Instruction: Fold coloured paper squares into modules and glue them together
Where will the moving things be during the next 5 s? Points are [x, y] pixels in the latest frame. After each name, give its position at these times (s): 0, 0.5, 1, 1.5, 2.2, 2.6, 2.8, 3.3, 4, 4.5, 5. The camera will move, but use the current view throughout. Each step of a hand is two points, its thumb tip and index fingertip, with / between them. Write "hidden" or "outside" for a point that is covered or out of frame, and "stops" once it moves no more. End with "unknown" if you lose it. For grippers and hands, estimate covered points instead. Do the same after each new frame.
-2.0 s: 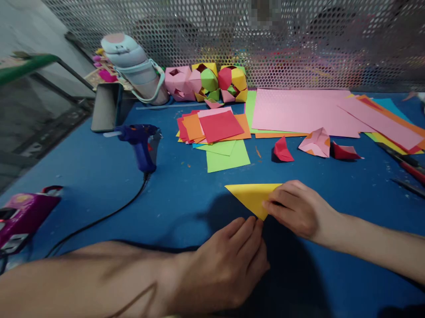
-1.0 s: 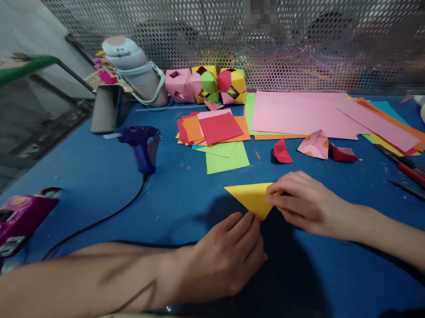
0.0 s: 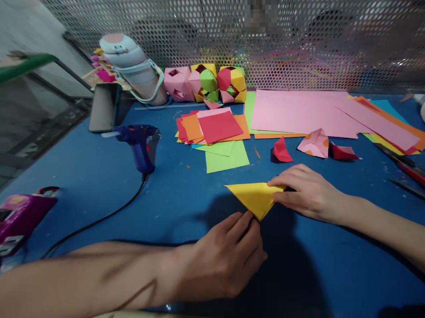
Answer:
yellow paper square: [258, 196] [257, 197] [257, 197] [260, 197] [260, 197] [249, 192] [249, 203] [259, 196] [257, 198] [257, 199] [265, 197]
left hand: [262, 257]/[263, 240] [262, 256]/[263, 239] [264, 250]/[260, 239] [266, 246]/[259, 240] [269, 249]/[261, 240] [274, 262]/[259, 247] [274, 262]/[259, 248] [275, 260]/[259, 245] [275, 261]/[259, 248] [274, 258]/[258, 247] [258, 228]/[267, 219]
right hand: [280, 200]/[271, 198] [281, 200]/[272, 199] [282, 198]/[272, 193] [291, 188]/[275, 182] [294, 193]/[288, 196] [247, 205]/[239, 206] [239, 195]/[233, 196] [309, 193]/[287, 190] [268, 192]/[246, 193] [263, 192]/[243, 192] [309, 183]/[291, 182]

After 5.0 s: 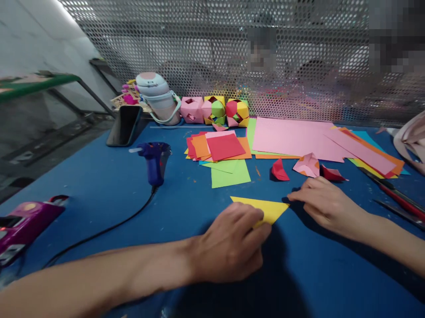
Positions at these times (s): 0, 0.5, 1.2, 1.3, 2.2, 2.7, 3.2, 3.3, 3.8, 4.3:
yellow paper square: [265, 211] [266, 204] [252, 189] [255, 189] [268, 208] [267, 212] [264, 215] stops
left hand: [259, 241]/[267, 233] [250, 210]/[249, 211] [244, 192]/[243, 193] [246, 195]/[245, 195] [251, 195]/[250, 197] [244, 198]/[244, 205] [239, 198]/[245, 202] stops
right hand: [303, 199]/[288, 199] [296, 194]/[286, 188] [282, 193]/[279, 190] [284, 190]/[280, 192] [280, 201]/[278, 198] [280, 206]/[274, 203] [274, 220]/[268, 220] [272, 221]/[268, 221] [276, 229]/[267, 230] [280, 232]/[269, 234]

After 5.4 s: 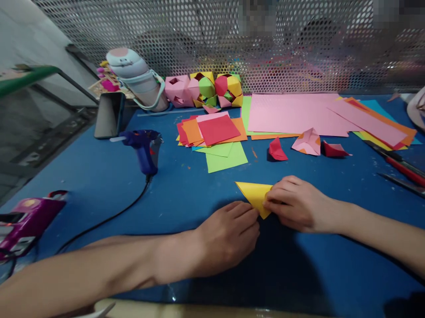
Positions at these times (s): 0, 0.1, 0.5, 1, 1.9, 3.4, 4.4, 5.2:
left hand: [258, 232]/[258, 233] [258, 233]/[257, 235] [262, 238]/[261, 233] [268, 246]/[260, 240] stops
right hand: [276, 210]/[271, 212] [275, 210]/[271, 212] [275, 211]/[270, 212] [280, 198]/[267, 196] [256, 184]/[240, 189] [245, 181]/[241, 183] [236, 179]/[239, 183] [256, 195]/[241, 188]

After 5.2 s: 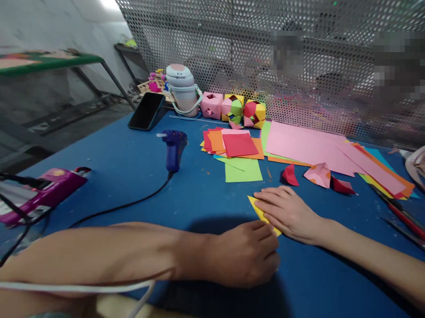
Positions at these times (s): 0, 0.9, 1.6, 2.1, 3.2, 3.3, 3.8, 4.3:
yellow paper square: [267, 216] [273, 216] [273, 207] [273, 216] [269, 210] [272, 210] [274, 211] [280, 208]
left hand: [278, 266]/[266, 262] [276, 266]/[266, 263] [275, 244]/[286, 235] [269, 231]/[279, 207] [259, 208]/[261, 203] [261, 204]/[262, 201] [262, 195]/[260, 199] [274, 201]/[272, 197]
right hand: [268, 213]/[253, 204] [294, 229]/[282, 211] [293, 226]/[282, 213] [277, 232]/[268, 206] [279, 215]/[272, 202] [284, 208]/[275, 203] [289, 206]/[283, 194] [290, 198]/[288, 188]

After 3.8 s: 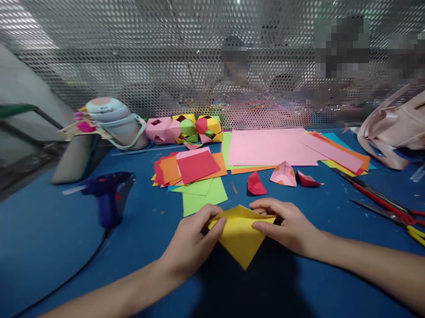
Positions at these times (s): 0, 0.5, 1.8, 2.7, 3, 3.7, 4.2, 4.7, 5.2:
yellow paper square: [242, 234] [246, 229] [246, 228] [241, 237] [241, 241] [238, 219] [244, 236] [240, 242] [248, 249]
left hand: [225, 219]/[225, 224] [238, 223]/[237, 218] [225, 218]/[232, 208] [224, 219]/[233, 209] [231, 225]/[241, 214] [224, 207]/[218, 190] [240, 230]/[235, 215] [234, 222]/[237, 214] [245, 237]/[248, 240]
right hand: [256, 223]/[248, 211] [254, 214]/[252, 201] [261, 223]/[244, 209] [254, 229]/[241, 223] [252, 235]/[235, 220] [254, 216]/[245, 205] [251, 224]/[249, 219] [255, 222]/[244, 215] [249, 224]/[254, 227]

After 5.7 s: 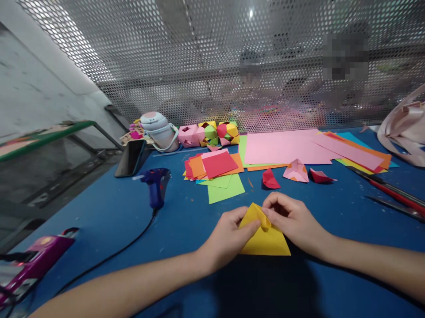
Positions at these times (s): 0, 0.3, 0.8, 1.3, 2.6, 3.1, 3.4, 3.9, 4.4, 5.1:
left hand: [264, 221]/[262, 224] [261, 217]/[258, 222] [260, 220]/[260, 227] [255, 221]/[261, 225] [256, 218]/[261, 223] [260, 216]/[261, 224] [258, 212]/[259, 220] stops
right hand: [263, 209]/[266, 216] [263, 216]/[264, 216] [264, 215]/[262, 216] [269, 218]/[257, 222] [267, 216]/[260, 215] [264, 220]/[260, 219] [265, 217]/[264, 215] [264, 218]/[263, 219] [266, 215]/[262, 220] [265, 214]/[260, 219]

